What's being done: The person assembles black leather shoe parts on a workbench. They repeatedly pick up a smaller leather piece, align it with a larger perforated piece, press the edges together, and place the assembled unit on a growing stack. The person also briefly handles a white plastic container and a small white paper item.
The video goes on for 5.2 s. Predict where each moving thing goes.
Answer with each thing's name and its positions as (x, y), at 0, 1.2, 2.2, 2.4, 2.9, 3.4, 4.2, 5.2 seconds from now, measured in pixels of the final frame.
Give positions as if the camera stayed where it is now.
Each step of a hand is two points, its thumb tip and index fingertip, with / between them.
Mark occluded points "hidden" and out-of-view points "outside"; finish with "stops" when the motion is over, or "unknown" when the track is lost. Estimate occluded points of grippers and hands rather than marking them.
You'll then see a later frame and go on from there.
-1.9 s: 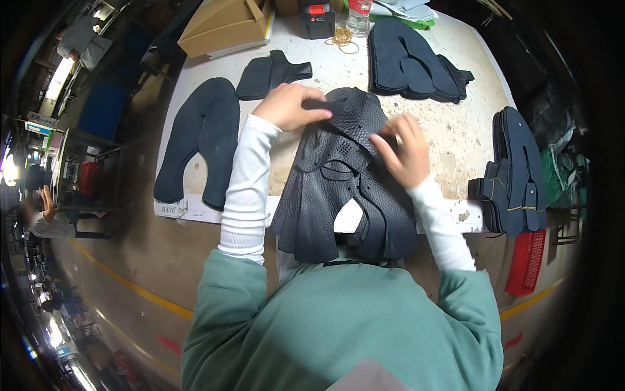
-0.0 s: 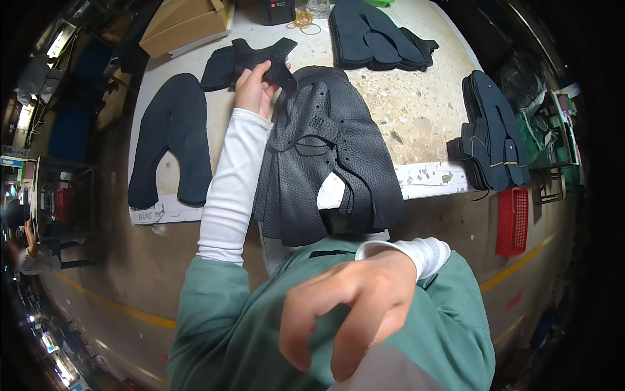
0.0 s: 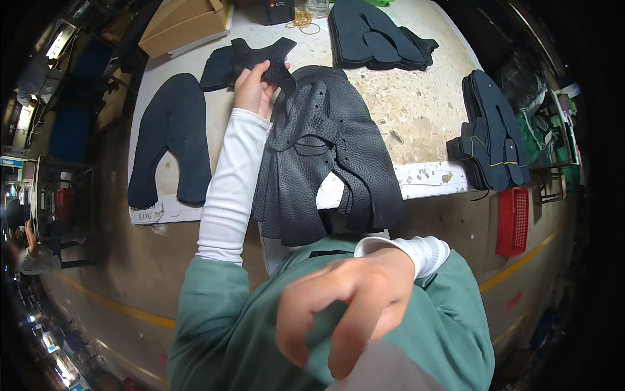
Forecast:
T-shaped black leather heel piece: (266, 59) (275, 46) (334, 75) (334, 75) (260, 42) (250, 58) stops
T-shaped black leather heel piece: (314, 123) (306, 111) (340, 89) (340, 89) (263, 51) (250, 65) hidden hidden
small black leather tongue piece: (312, 143) (312, 143) (312, 143) (312, 143) (312, 143) (312, 143) (309, 115) (333, 86)
small black leather tongue piece: (312, 152) (312, 152) (312, 152) (312, 152) (312, 152) (312, 152) (306, 147) (292, 72)
left hand: (266, 63)/(270, 61) (283, 63)/(270, 58) (327, 88)/(331, 74) (330, 87)/(334, 72) (256, 41)/(248, 38) (241, 59)/(231, 57) (306, 92)/(298, 84) (281, 53)/(300, 55)
right hand: (372, 380)/(337, 361) (330, 139)/(316, 111) (355, 60)/(352, 50) (355, 59)/(354, 49) (360, 62)/(355, 54) (358, 66)/(352, 62) (340, 92)/(333, 84) (345, 83)/(342, 77)

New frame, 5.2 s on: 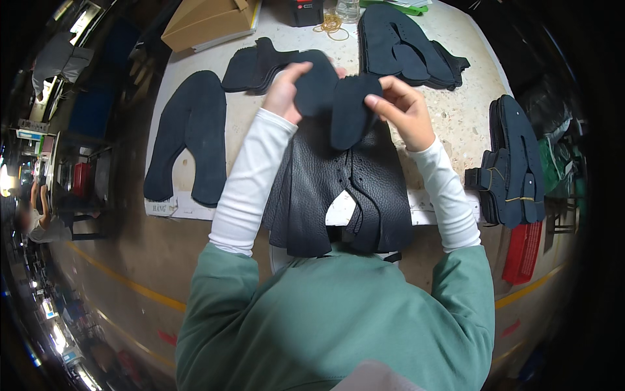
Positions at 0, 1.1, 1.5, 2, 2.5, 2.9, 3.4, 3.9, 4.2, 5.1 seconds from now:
small black leather tongue piece: (353, 110) (234, 50) (245, 65) stops
small black leather tongue piece: (314, 85) (234, 62) (245, 74) hidden hidden hidden hidden hidden hidden hidden
large perforated black leather shoe upper: (347, 171) (347, 171) (347, 171) (347, 158) (355, 158) (426, 144) (510, 172) (357, 155) (358, 154) (363, 159)
large perforated black leather shoe upper: hidden hidden hidden hidden hidden (322, 144) (325, 159) (288, 163) (291, 163) (313, 191)
left hand: (305, 61)/(326, 63) (238, 45)/(227, 36) (244, 61)/(230, 55) (313, 78)/(305, 76) (335, 93)/(336, 87) (326, 93)/(323, 85) (308, 101)/(310, 87) (308, 85)/(319, 81) (312, 92)/(317, 72) (313, 207)/(296, 206)
right hand: (368, 102)/(366, 94) (382, 87)/(376, 76) (378, 92)/(370, 83) (371, 101)/(371, 89) (365, 102)/(362, 94) (472, 115)/(473, 98) (569, 179)/(577, 156) (374, 99)/(369, 89) (379, 102)/(373, 92) (450, 143)/(452, 129)

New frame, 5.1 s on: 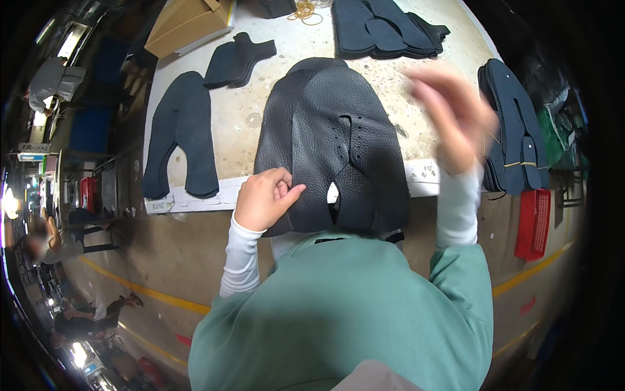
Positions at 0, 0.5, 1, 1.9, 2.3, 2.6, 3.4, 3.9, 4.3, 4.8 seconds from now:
left hand: (301, 188)/(285, 189) (301, 185)/(287, 186) (301, 185)/(288, 185) (330, 72)/(333, 66) (313, 60)/(327, 79) (310, 64)/(329, 78) (308, 61)/(321, 70) (299, 60)/(315, 66) (299, 61)/(314, 69) (318, 63)/(334, 76)
right hand: (423, 101)/(423, 85) (499, 381)/(486, 371) (513, 386)/(497, 377) (353, 63)/(341, 64) (353, 60)/(334, 71) (354, 59)/(334, 77) (351, 68)/(331, 71) (356, 69)/(330, 88) (357, 68)/(328, 91) (353, 63)/(332, 70)

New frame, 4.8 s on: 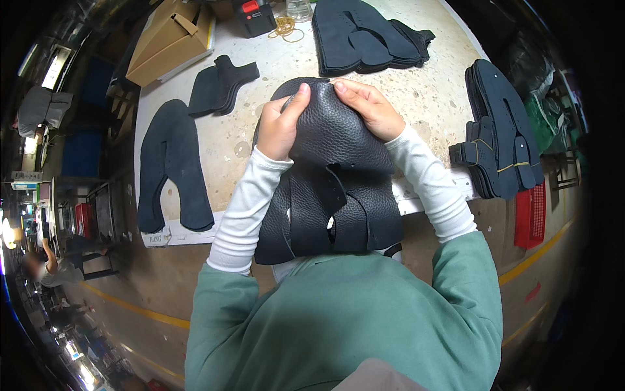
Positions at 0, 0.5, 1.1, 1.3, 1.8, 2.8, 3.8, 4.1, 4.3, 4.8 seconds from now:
large perforated black leather shoe upper: (334, 168) (332, 171) (332, 164) (329, 161) (325, 155) (329, 162) (337, 159) (335, 165) stops
left hand: (302, 88)/(320, 99) (301, 90)/(320, 101) (309, 76)/(310, 90) (314, 72)/(307, 85) (308, 74)/(298, 88) (303, 73)/(294, 88) (309, 95)/(319, 93) (295, 86)/(313, 93) (296, 89)/(313, 94) (298, 91)/(316, 97)
right hand: (339, 85)/(317, 93) (342, 83)/(319, 107) (319, 96)/(326, 97) (312, 93)/(318, 85) (322, 128)/(321, 126) (374, 252)/(396, 250) (338, 86)/(327, 74) (345, 87)/(321, 93) (347, 88)/(323, 104) (352, 84)/(324, 105)

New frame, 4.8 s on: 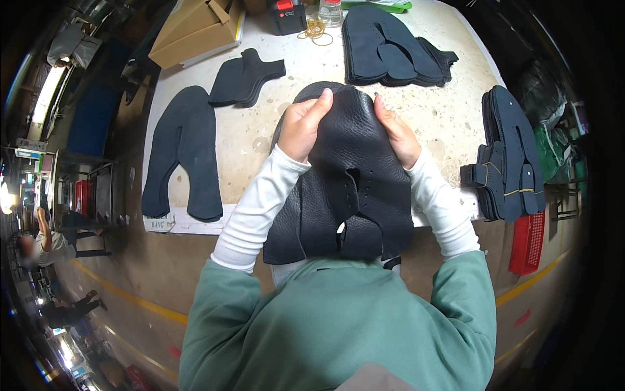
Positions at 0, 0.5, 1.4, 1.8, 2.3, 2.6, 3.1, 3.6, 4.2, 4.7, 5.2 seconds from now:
large perforated black leather shoe upper: (286, 220) (286, 220) (286, 220) (286, 220) (286, 220) (286, 220) (286, 220) (283, 164) (247, 127) (301, 190) (344, 168)
left hand: (326, 94)/(341, 103) (335, 98)/(341, 104) (344, 122)/(340, 114) (341, 163)/(341, 150) (335, 228)/(336, 225) (328, 259)/(335, 252) (308, 296)/(317, 294) (290, 110)/(283, 98) (193, 63)/(190, 92) (167, 106)/(182, 77) (325, 99)/(333, 101)
right hand: (379, 95)/(348, 111) (365, 97)/(347, 117) (329, 96)/(335, 95) (332, 92)/(338, 93) (343, 92)/(350, 95) (338, 90)/(347, 94) (331, 92)/(340, 88) (366, 95)/(365, 84) (380, 92)/(374, 86) (396, 75)/(382, 84) (354, 100)/(343, 97)

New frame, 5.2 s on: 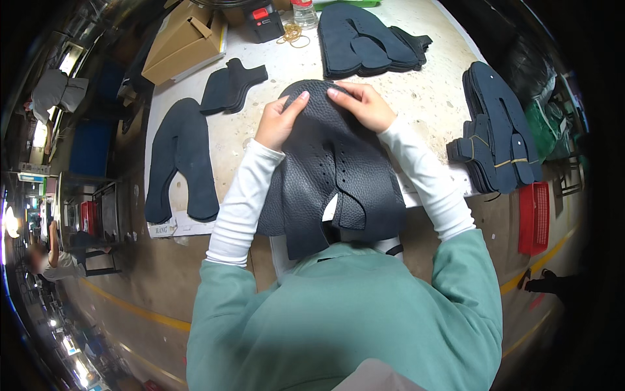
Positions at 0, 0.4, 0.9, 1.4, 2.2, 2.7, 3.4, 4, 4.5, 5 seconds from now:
large perforated black leather shoe upper: (330, 158) (331, 163) (331, 166) (338, 169) (340, 170) (317, 162) (319, 167) (323, 160) (304, 162) (296, 167)
left hand: (303, 95)/(313, 97) (290, 90)/(315, 98) (292, 92)/(315, 101) (302, 98)/(323, 111) (307, 101)/(326, 111) (279, 89)/(293, 101) (281, 93)/(299, 102) (300, 87)/(297, 94) (274, 79)/(271, 98) (266, 80)/(264, 99)
right hand: (330, 93)/(321, 92) (339, 85)/(320, 99) (340, 85)/(321, 104) (334, 91)/(317, 99) (337, 88)/(321, 109) (328, 103)/(311, 99) (329, 111)/(316, 137) (305, 104)/(307, 92) (293, 128)/(298, 122) (323, 181)/(349, 162)

